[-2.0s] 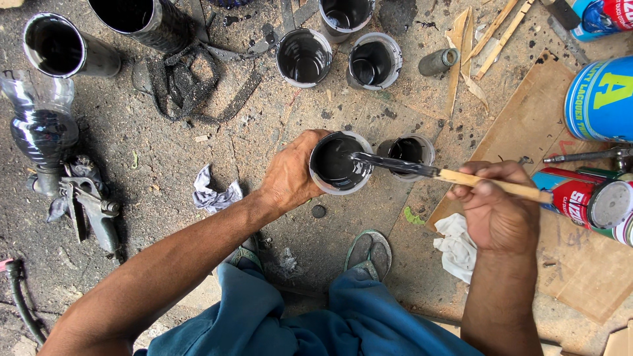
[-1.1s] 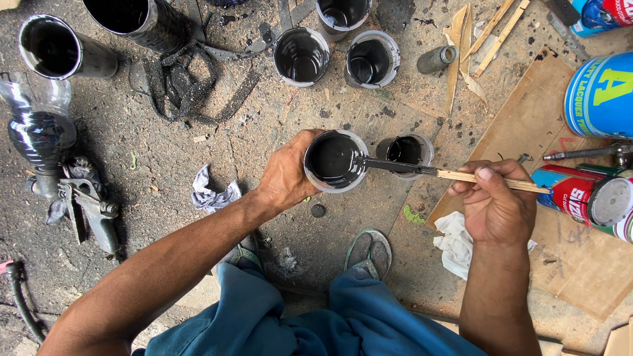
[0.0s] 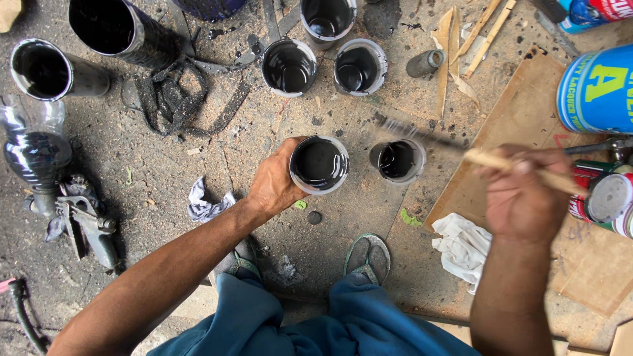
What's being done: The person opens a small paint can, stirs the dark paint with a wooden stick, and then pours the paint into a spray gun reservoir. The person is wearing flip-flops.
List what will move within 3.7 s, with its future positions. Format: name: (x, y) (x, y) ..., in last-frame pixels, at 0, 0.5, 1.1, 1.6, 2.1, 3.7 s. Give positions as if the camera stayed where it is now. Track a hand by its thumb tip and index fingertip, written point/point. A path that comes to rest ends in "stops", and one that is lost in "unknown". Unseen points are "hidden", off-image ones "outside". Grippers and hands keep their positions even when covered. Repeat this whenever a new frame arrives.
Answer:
plastic cup of dark paint: (318, 164) (312, 165) (325, 190) (345, 182) (411, 148) (332, 172)
wooden stirring stick: (477, 156) (440, 85) outside stops
spray gun with plastic bottle reservoir: (54, 188) (54, 188) (54, 188) (54, 188) (18, 176) (286, 165)
left hand: (319, 185)/(311, 143) (314, 181)/(305, 142) (304, 223)/(308, 155) (154, 183)/(112, 175) (58, 214)/(53, 211) (268, 200)/(270, 162)

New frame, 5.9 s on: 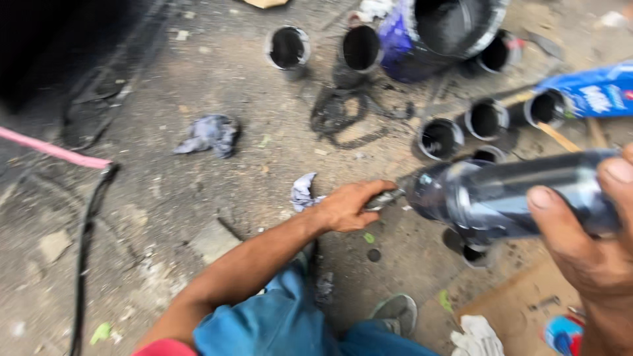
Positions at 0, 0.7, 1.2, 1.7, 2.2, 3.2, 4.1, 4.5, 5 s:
plastic cup of dark paint: hidden (546, 197) (537, 200) (535, 201) (529, 200) (556, 179) (431, 193) (445, 194) (444, 183)
spray gun with plastic bottle reservoir: (420, 193) (422, 192) (415, 192) (411, 190) (406, 190) (424, 194) (368, 193) (389, 175) (410, 115)
left hand: (375, 217)/(394, 187) (377, 214)/(397, 187) (375, 214)/(397, 186) (379, 213)/(399, 188) (379, 211)/(398, 187) (379, 211)/(397, 187) (379, 206)/(384, 188) (368, 205)/(363, 183) (391, 186)/(377, 154)

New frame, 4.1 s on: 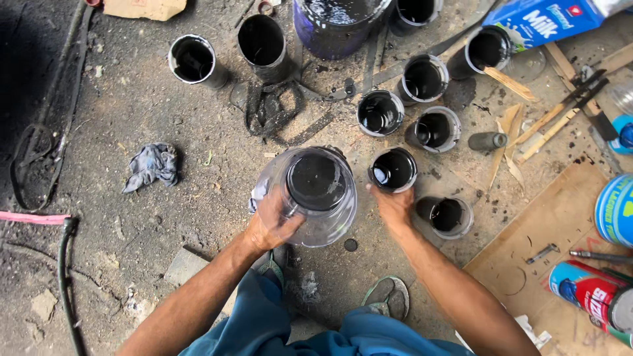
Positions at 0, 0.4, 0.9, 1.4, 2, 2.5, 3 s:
spray gun with plastic bottle reservoir: (307, 196) (323, 172) (301, 114) (363, 121) (429, 72) hidden hidden
black air hose: (63, 287) (63, 287) (63, 287) outside outside hidden hidden
left hand: (321, 206)/(321, 187) (309, 208)/(300, 186) (306, 192)/(287, 160) (80, 212)/(66, 213) (92, 256)/(100, 257) unknown
right hand: (365, 187)/(394, 168) (344, 222)/(366, 203) (350, 247)/(340, 220) (338, 166)/(343, 165) (397, 150)/(399, 143) unknown

